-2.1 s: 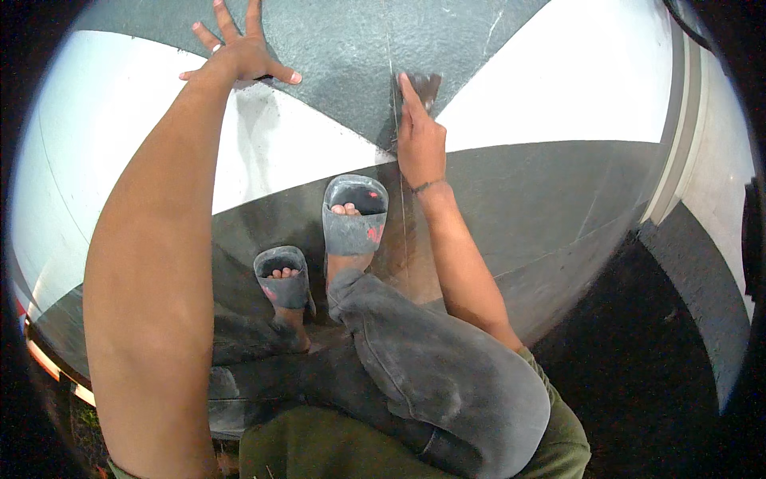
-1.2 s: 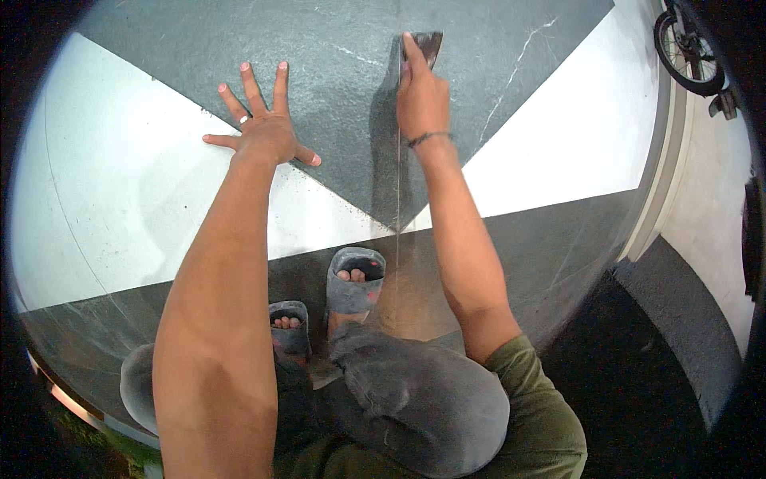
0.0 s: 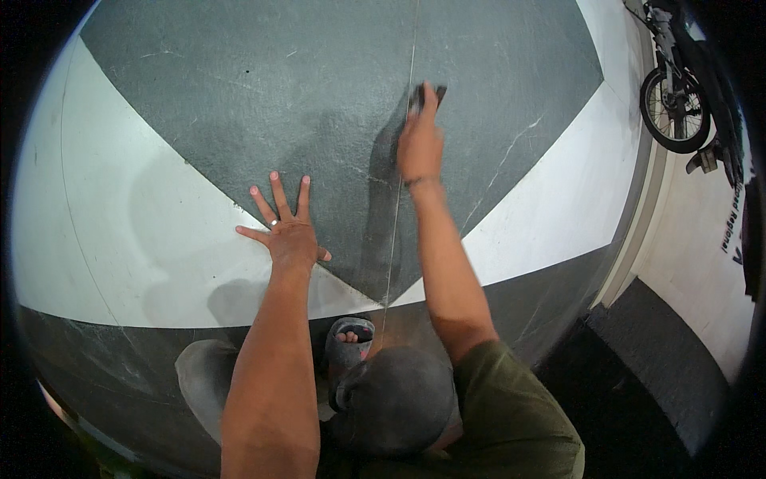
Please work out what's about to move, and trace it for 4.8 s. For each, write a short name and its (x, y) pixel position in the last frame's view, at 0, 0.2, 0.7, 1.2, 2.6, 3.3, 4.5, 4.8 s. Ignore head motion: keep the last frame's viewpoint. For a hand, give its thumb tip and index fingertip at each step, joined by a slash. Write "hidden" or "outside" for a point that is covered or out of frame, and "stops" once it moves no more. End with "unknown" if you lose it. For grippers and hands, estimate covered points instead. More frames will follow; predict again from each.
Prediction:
metal putty knife scraper: (426, 101) (451, 1) outside hidden (410, 306) (406, 297) (416, 305) (388, 307)
left hand: (328, 259)/(300, 179) (337, 258)/(315, 178) (330, 262)/(305, 184) (331, 255)/(308, 174) (309, 228)/(288, 147) (307, 224)/(284, 142) (308, 226)/(282, 143) (304, 221)/(282, 139)
right hand: (409, 120)/(427, 93) (436, 6)/outside outside (431, 29)/(439, 15) (399, 312)/(417, 295) (391, 302)/(416, 287) (403, 310)/(427, 299) (383, 314)/(393, 299)

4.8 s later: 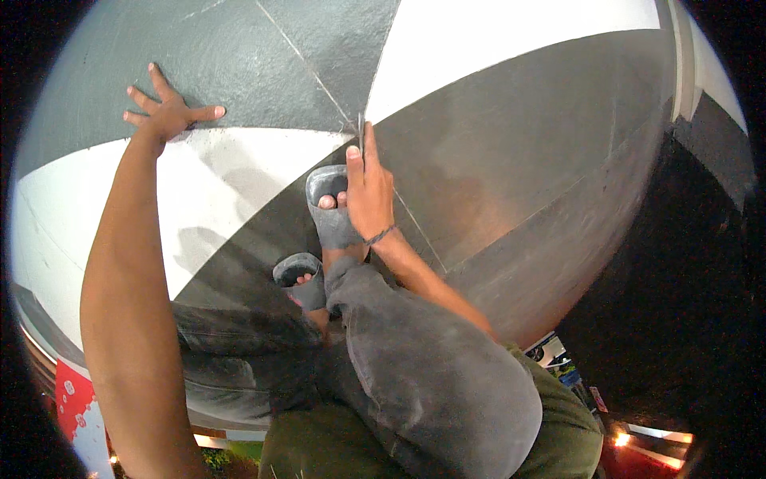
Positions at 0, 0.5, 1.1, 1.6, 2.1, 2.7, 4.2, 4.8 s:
metal putty knife scraper: (361, 139) (374, 105) (400, 31) (406, 7) (403, 7) (420, 18) (395, 103) (394, 110)
left hand: (219, 109)/(151, 69) (219, 113)/(152, 72) (222, 124)/(149, 81) (221, 127)/(150, 83) (216, 134)/(147, 89) unknown
right hand: (351, 149)/(371, 127) (380, 114)/(363, 131) (402, 45)/(389, 49) (415, 9)/(380, 40) (408, 9)/(392, 20) (403, 28)/(415, 1) (377, 117)/(378, 81) (373, 125)/(378, 89)

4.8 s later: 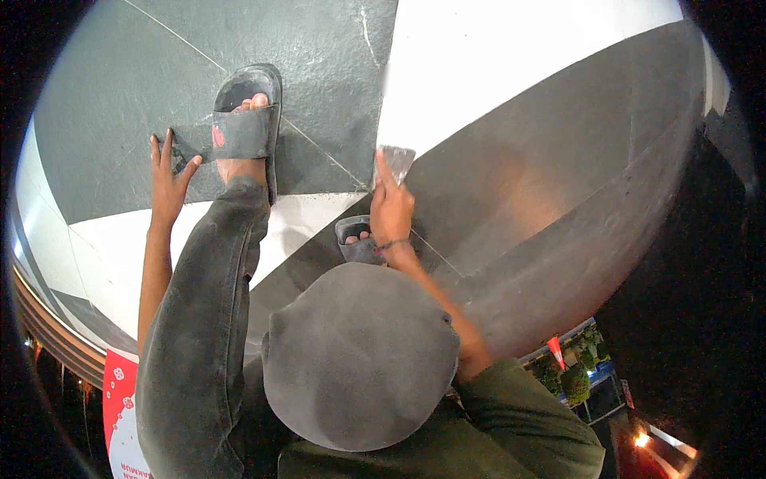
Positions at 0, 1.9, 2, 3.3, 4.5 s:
metal putty knife scraper: (396, 166) (437, 51) (441, 37) hidden outside
left hand: (197, 159)/(168, 130) (181, 111)/(160, 92) (185, 99)/(161, 77) outside outside
right hand: (381, 180)/(381, 150) (420, 65)/(420, 37) (428, 53)/(427, 24) unknown

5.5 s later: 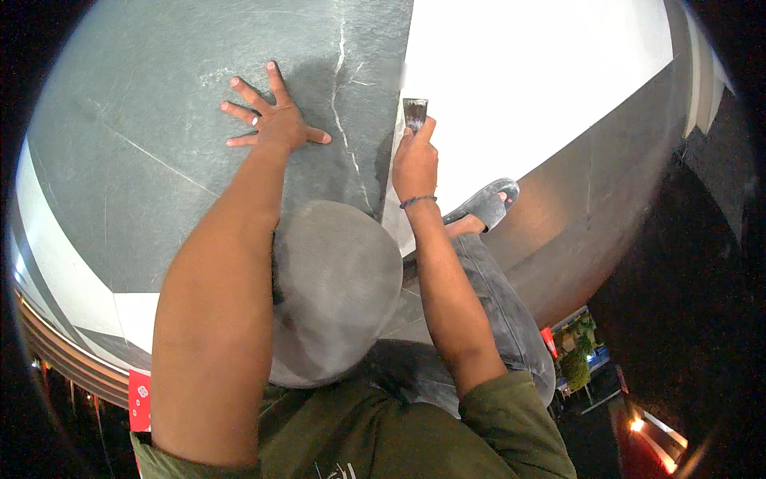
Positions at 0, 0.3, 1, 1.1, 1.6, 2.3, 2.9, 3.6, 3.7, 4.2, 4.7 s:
metal putty knife scraper: (414, 116) (408, 134) (422, 154) (424, 155) (417, 78) (391, 186) (429, 96) (427, 85) (437, 62) (443, 6) outside
right hand: (407, 133)/(420, 124) (401, 152)/(414, 144) (409, 164)/(455, 141) (412, 162)/(448, 136) (410, 90)/(412, 85) (388, 193)/(398, 173) (412, 118)/(414, 85) (420, 105)/(410, 74) (425, 86)/(416, 55) (432, 25)/outside (432, 11)/outside

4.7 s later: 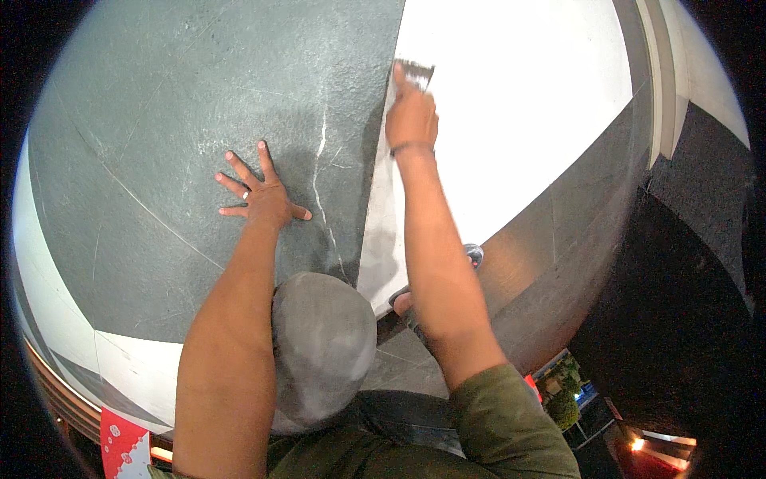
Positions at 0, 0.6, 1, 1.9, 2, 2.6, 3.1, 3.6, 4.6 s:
metal putty knife scraper: (414, 79) (417, 72) (429, 14) (421, 28) (421, 37) (422, 7) (420, 7) outside outside
left hand: (307, 217)/(258, 146) (311, 216)/(258, 147) (311, 219)/(259, 150) (302, 227)/(250, 164) (306, 225)/(255, 161) (306, 179)/(243, 135) (331, 62)/(234, 49) (336, 74)/(241, 58) (342, 76)/(243, 64)
right hand: (404, 95)/(397, 69) (408, 93)/(401, 64) (412, 27)/(408, 16) (409, 40)/(397, 23) (411, 45)/(400, 26) (410, 26)/(405, 5) (406, 24)/(402, 2) (415, 9)/outside outside

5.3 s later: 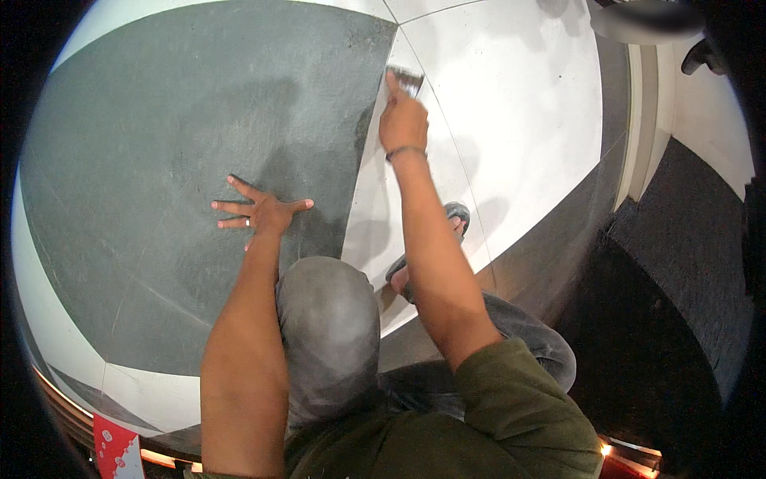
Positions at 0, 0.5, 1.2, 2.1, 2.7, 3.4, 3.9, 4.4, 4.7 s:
metal putty knife scraper: (406, 86) (409, 79) (415, 61) (409, 68) (411, 67) (392, 185) (492, 141) (512, 268) (464, 270)
left hand: (310, 203)/(229, 183) (309, 204)/(228, 180) (311, 203)/(229, 181) (314, 204)/(229, 188) (309, 206)/(229, 183) (314, 200)/(233, 180) (305, 196)/(225, 178) (280, 177)/(206, 167) (233, 171)/(180, 155)
right hand: (392, 101)/(388, 77) (398, 84)/(392, 64) (400, 74)/(395, 54) (398, 75)/(394, 55) (398, 75)/(393, 55) (382, 194)/(410, 168) (473, 152)/(495, 118) (505, 279)/(517, 264) (461, 280)/(470, 270)

